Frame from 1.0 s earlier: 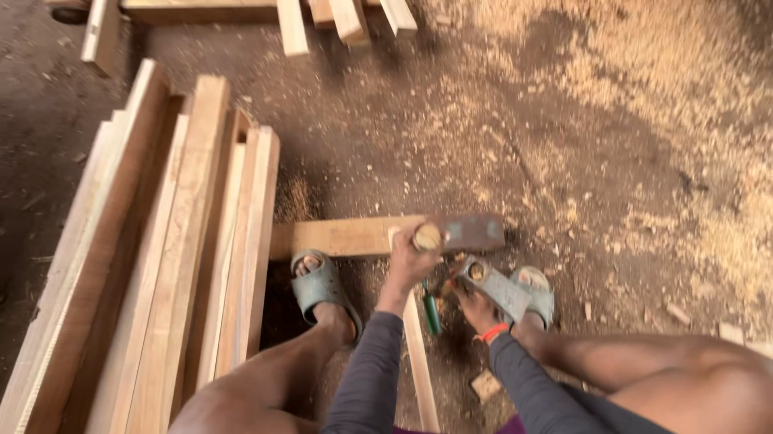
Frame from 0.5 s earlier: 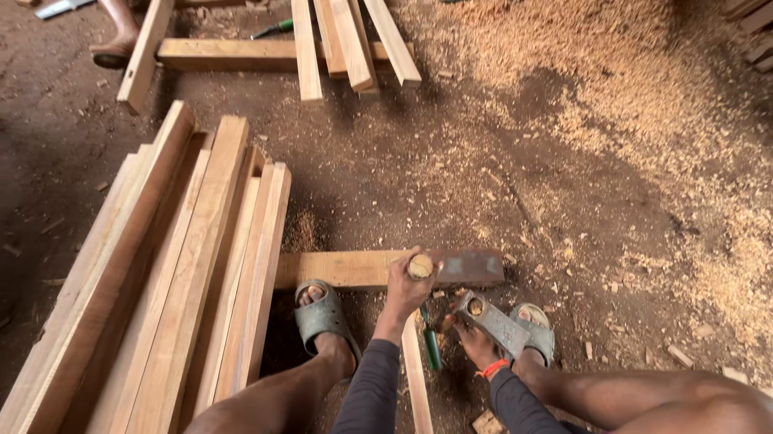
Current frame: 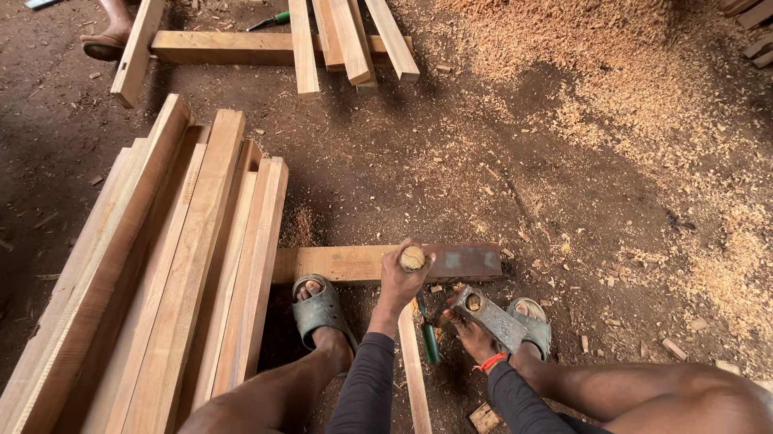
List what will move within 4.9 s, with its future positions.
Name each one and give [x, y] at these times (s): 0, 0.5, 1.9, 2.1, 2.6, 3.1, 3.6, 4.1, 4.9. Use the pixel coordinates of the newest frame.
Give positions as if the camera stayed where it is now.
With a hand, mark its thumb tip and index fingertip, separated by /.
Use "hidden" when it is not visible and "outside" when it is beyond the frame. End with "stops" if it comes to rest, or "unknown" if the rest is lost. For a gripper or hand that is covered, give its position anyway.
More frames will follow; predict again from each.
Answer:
wooden-handled chisel: [412, 259] [409, 257] [408, 255] [409, 253] [409, 252] [413, 249] stops
metal-headed hammer with wooden handle: [482, 313] [480, 315] [483, 310] [483, 309] [484, 308] [490, 307] [488, 305] [506, 292] [501, 290]
left hand: [433, 257]/[424, 257] [432, 256]/[423, 254] [431, 251]/[421, 251] [431, 251]/[421, 250] [433, 250]/[422, 249] [434, 248]/[427, 243] [432, 247]/[423, 236] stops
right hand: [451, 317]/[450, 303] [453, 320]/[460, 290] [455, 311]/[458, 287] [452, 312]/[456, 291] [449, 311]/[458, 289] [453, 306]/[461, 287] [454, 308]/[470, 276] [484, 295]/[484, 269] [472, 293]/[477, 267]

